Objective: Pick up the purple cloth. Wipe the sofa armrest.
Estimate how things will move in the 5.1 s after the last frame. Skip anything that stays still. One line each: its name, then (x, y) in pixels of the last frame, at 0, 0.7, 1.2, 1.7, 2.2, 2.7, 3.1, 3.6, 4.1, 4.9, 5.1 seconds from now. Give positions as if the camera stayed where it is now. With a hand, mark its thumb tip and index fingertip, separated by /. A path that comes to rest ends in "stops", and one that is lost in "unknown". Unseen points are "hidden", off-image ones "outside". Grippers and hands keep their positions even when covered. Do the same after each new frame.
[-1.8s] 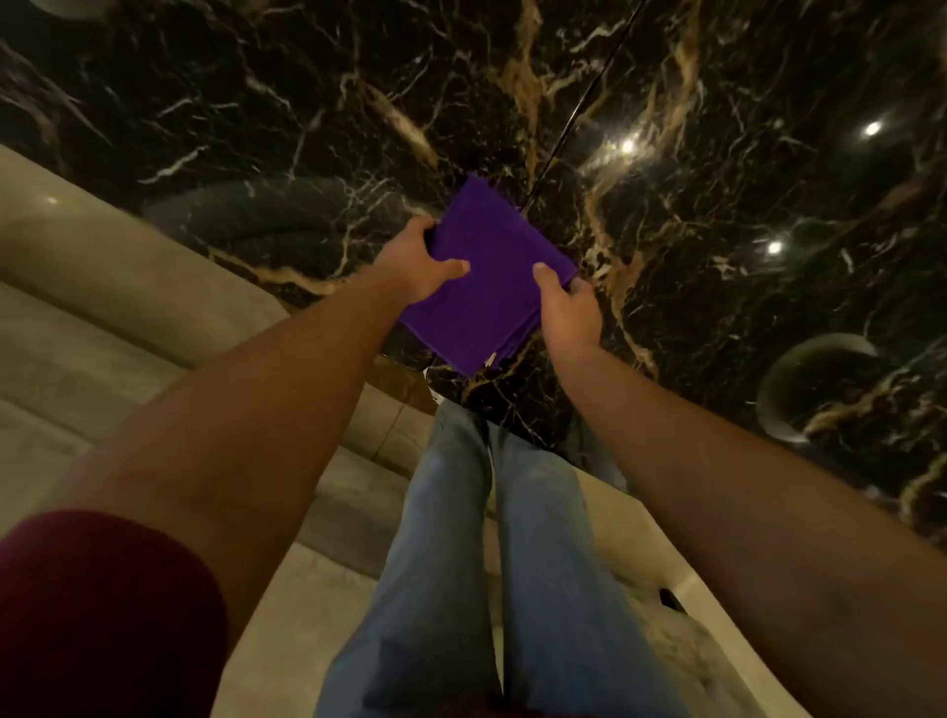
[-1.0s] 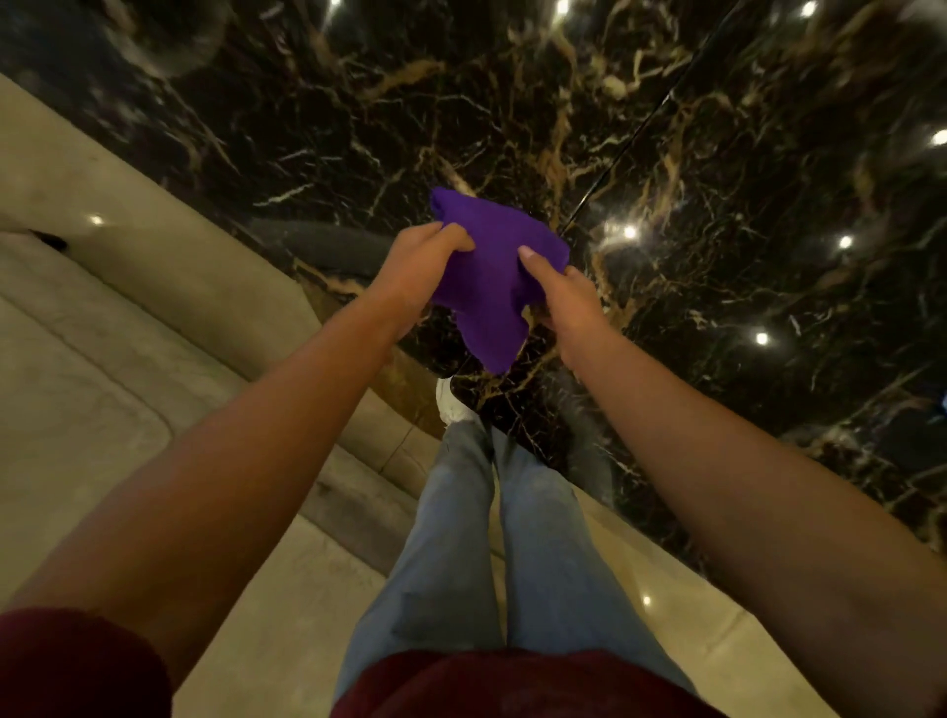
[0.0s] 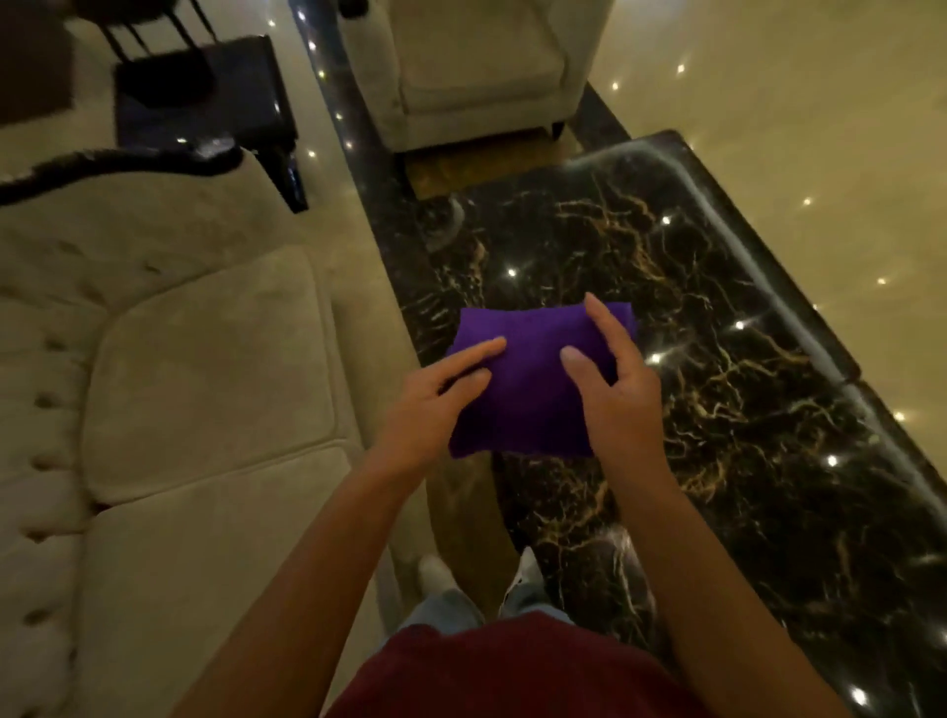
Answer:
purple cloth: (536, 379) (271, 337) (189, 293) outside outside outside outside outside hidden hidden hidden
left hand: (488, 366)/(510, 338) (221, 342)/(218, 304) (130, 298)/(114, 255) outside outside outside outside unknown
right hand: (569, 347)/(587, 294) (289, 288)/(262, 210) (206, 283)/(198, 190) outside outside outside outside unknown

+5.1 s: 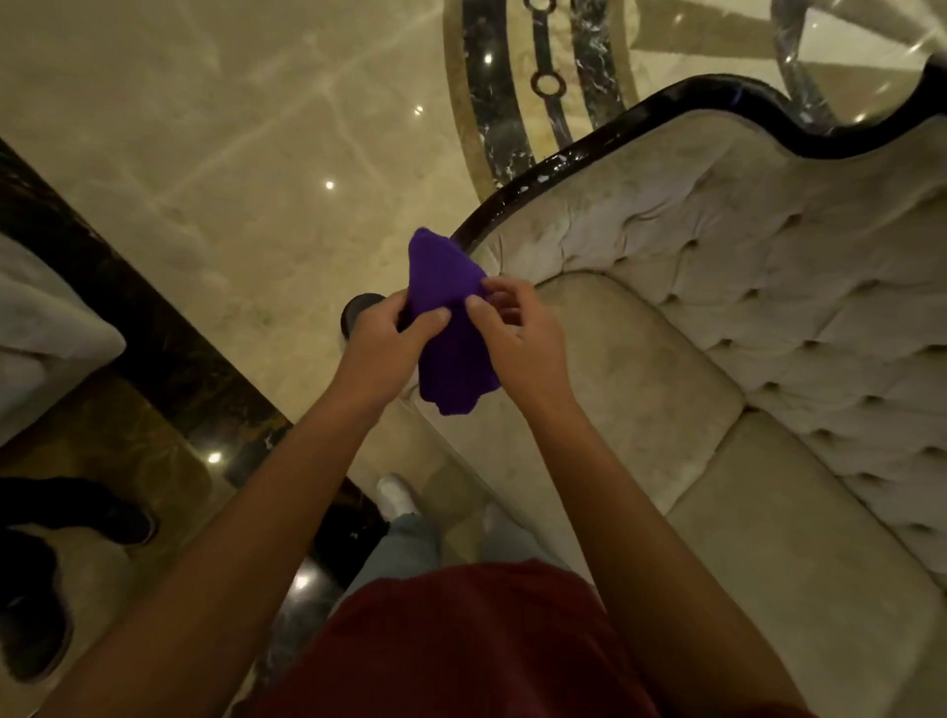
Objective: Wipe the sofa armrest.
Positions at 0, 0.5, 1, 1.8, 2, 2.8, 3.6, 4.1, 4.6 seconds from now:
purple cloth: (451, 321) (448, 277) (370, 298) (370, 302) (394, 293) (415, 251) (452, 215) (480, 196) (510, 168)
left hand: (442, 306)/(446, 295) (443, 300)/(454, 263) (309, 303)/(319, 303) (345, 321)/(345, 311) (348, 319)/(349, 311) (372, 318)/(354, 280) (418, 315)/(383, 285) (452, 218)/(441, 223) (455, 219)/(438, 223)
right hand: (472, 300)/(478, 286) (433, 257)/(458, 222) (368, 288)/(380, 259) (361, 314)/(368, 290) (392, 308)/(392, 276) (414, 264)/(420, 238) (453, 228)/(463, 205) (473, 206)/(462, 182) (519, 173)/(512, 154)

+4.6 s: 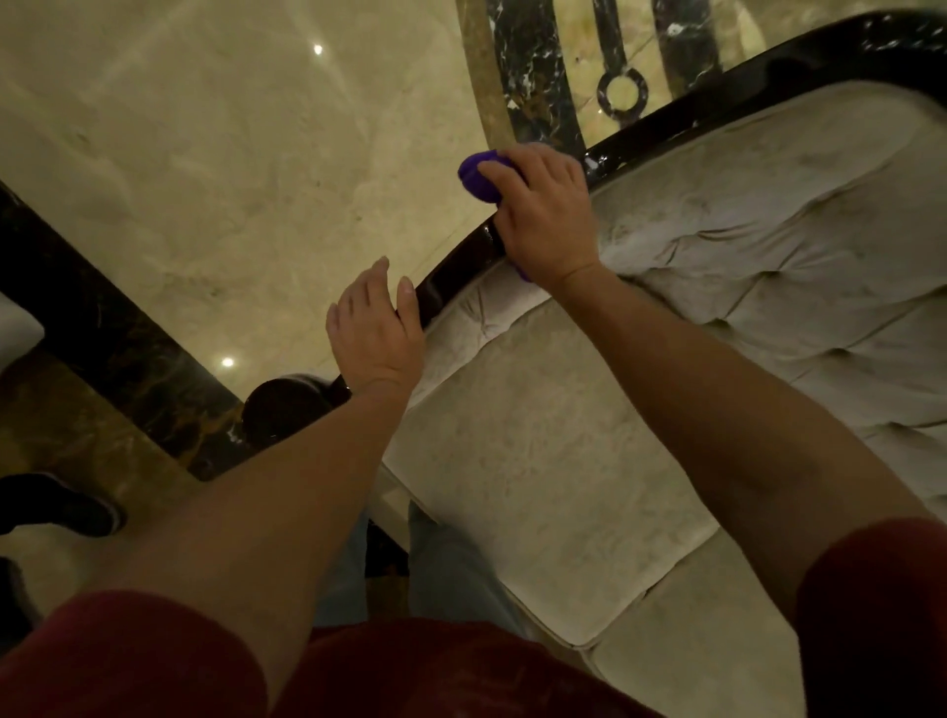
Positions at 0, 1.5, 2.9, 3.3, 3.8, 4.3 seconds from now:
purple cloth: (496, 189) (611, 142) (925, 2) (908, 35) outside outside
left hand: (399, 282)/(381, 267) (484, 208)/(460, 248) (601, 164)/(568, 156) outside (895, 45)/(862, 10) (895, 48)/(864, 11)
right hand: (509, 200)/(500, 163) (567, 125)/(572, 117) outside outside outside outside

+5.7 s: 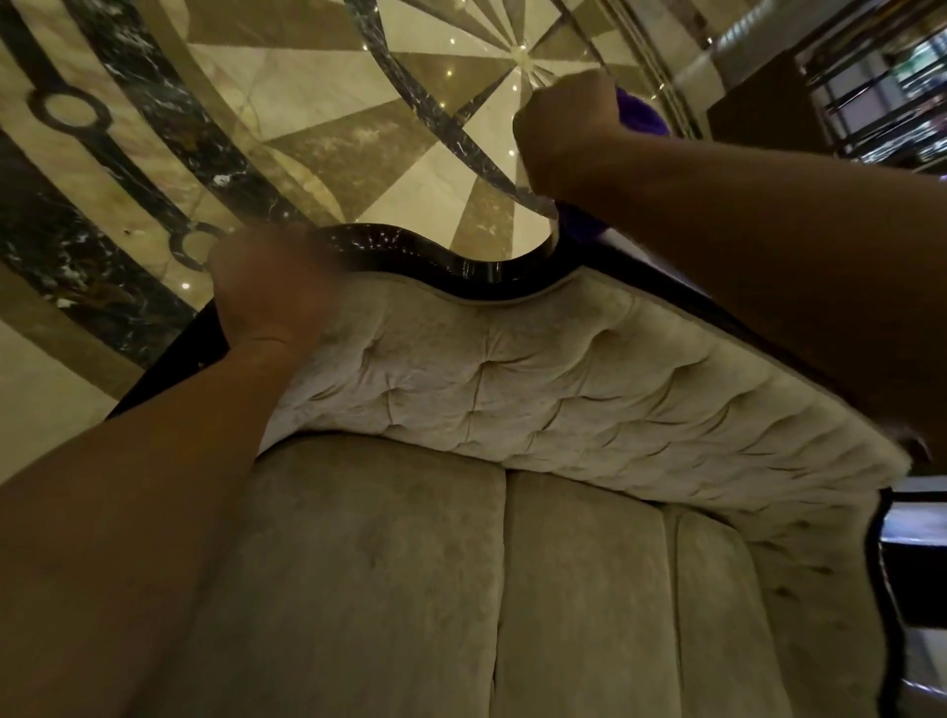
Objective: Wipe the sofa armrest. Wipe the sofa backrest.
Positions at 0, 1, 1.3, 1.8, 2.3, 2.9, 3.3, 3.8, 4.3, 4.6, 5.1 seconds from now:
purple cloth: (614, 155) (784, 423) outside outside outside outside outside outside outside outside outside
left hand: (322, 241)/(284, 234) (741, 334)/(713, 346) outside/(926, 474) outside outside outside outside outside outside outside outside
right hand: (555, 144)/(554, 114) (814, 311)/(793, 275) outside outside outside outside outside outside outside outside outside

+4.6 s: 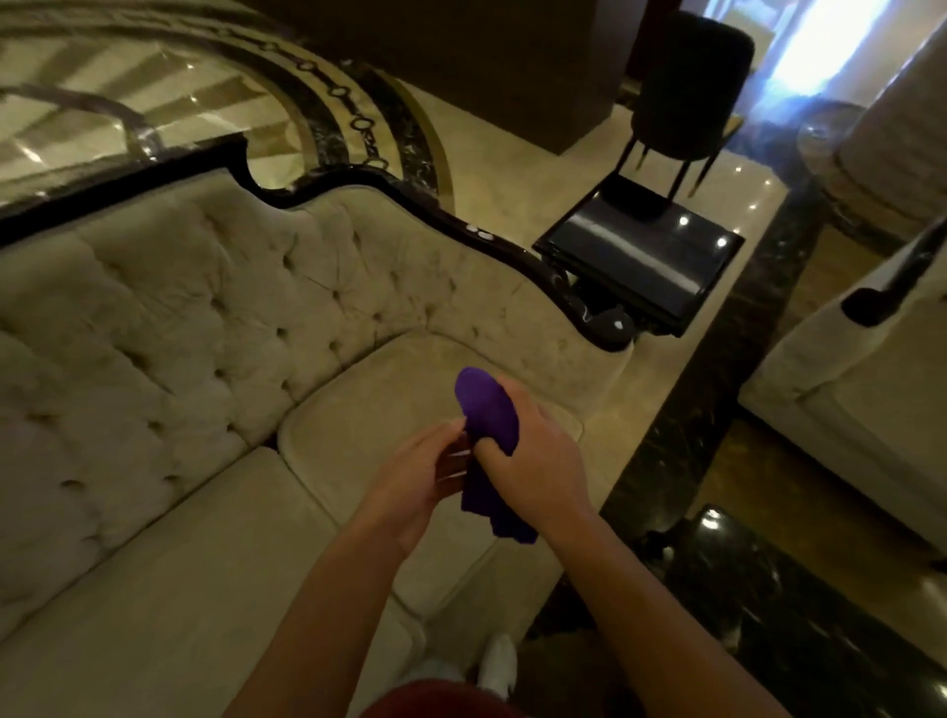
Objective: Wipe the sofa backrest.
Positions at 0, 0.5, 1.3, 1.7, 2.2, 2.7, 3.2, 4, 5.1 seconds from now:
purple cloth: (491, 449) (480, 319) (396, 222) (325, 161) (260, 173) (313, 178) (343, 164) (424, 197) (472, 237)
left hand: (459, 423)/(484, 426) (345, 261)/(359, 254) (278, 128)/(248, 112) (233, 115)/(210, 133) (219, 117)/(201, 121) (214, 124)/(207, 145) (219, 118)/(202, 148) (337, 175)/(315, 167) (413, 175)/(395, 168)
right hand: (480, 436)/(499, 371) (471, 303)/(482, 259) (392, 203)/(384, 184) (321, 139)/(314, 127) (252, 142)/(237, 155) (272, 179)/(280, 184) (315, 164)/(315, 155) (409, 209)/(416, 185) (452, 226)/(454, 209)

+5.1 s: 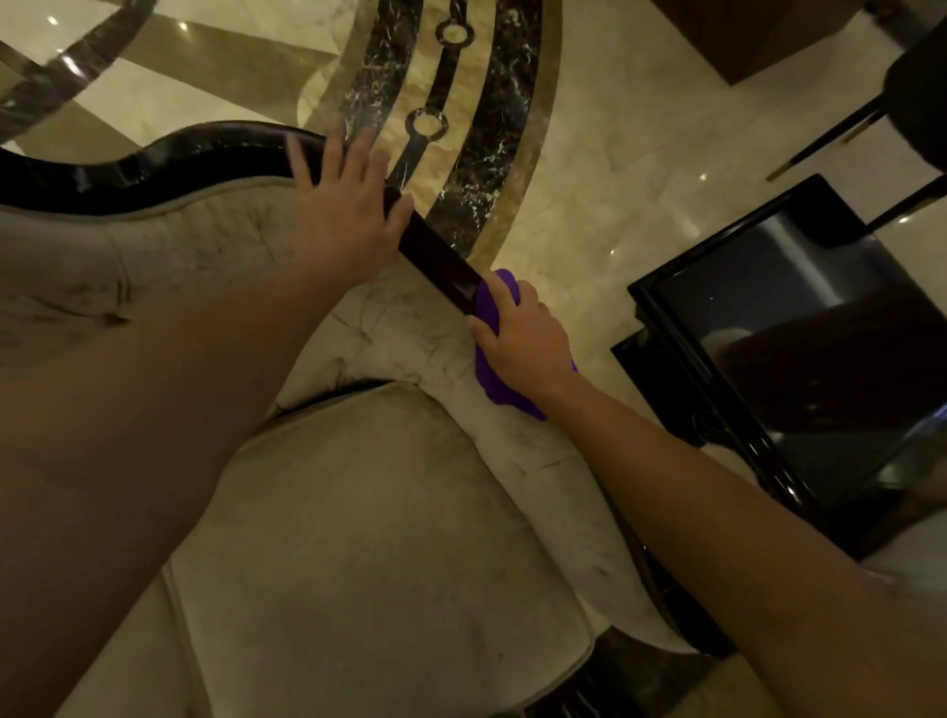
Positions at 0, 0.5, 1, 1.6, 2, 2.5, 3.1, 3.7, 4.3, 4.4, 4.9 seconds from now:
purple cloth: (506, 343) (543, 399) (598, 476) (642, 543) (666, 575) (716, 608) (818, 688) outside hidden hidden hidden
left hand: (410, 197)/(385, 157) (480, 285)/(471, 243) (560, 351)/(547, 320) (617, 413)/(599, 393) (651, 462)/(636, 429) (656, 473)/(624, 449) (625, 507)/(634, 460) outside unknown
right hand: (471, 315)/(490, 269) (527, 348)/(545, 332) (606, 432)/(615, 418) (641, 513)/(649, 487) (659, 556)/(673, 522) (714, 572)/(731, 558) (866, 636)/(872, 642) outside unknown

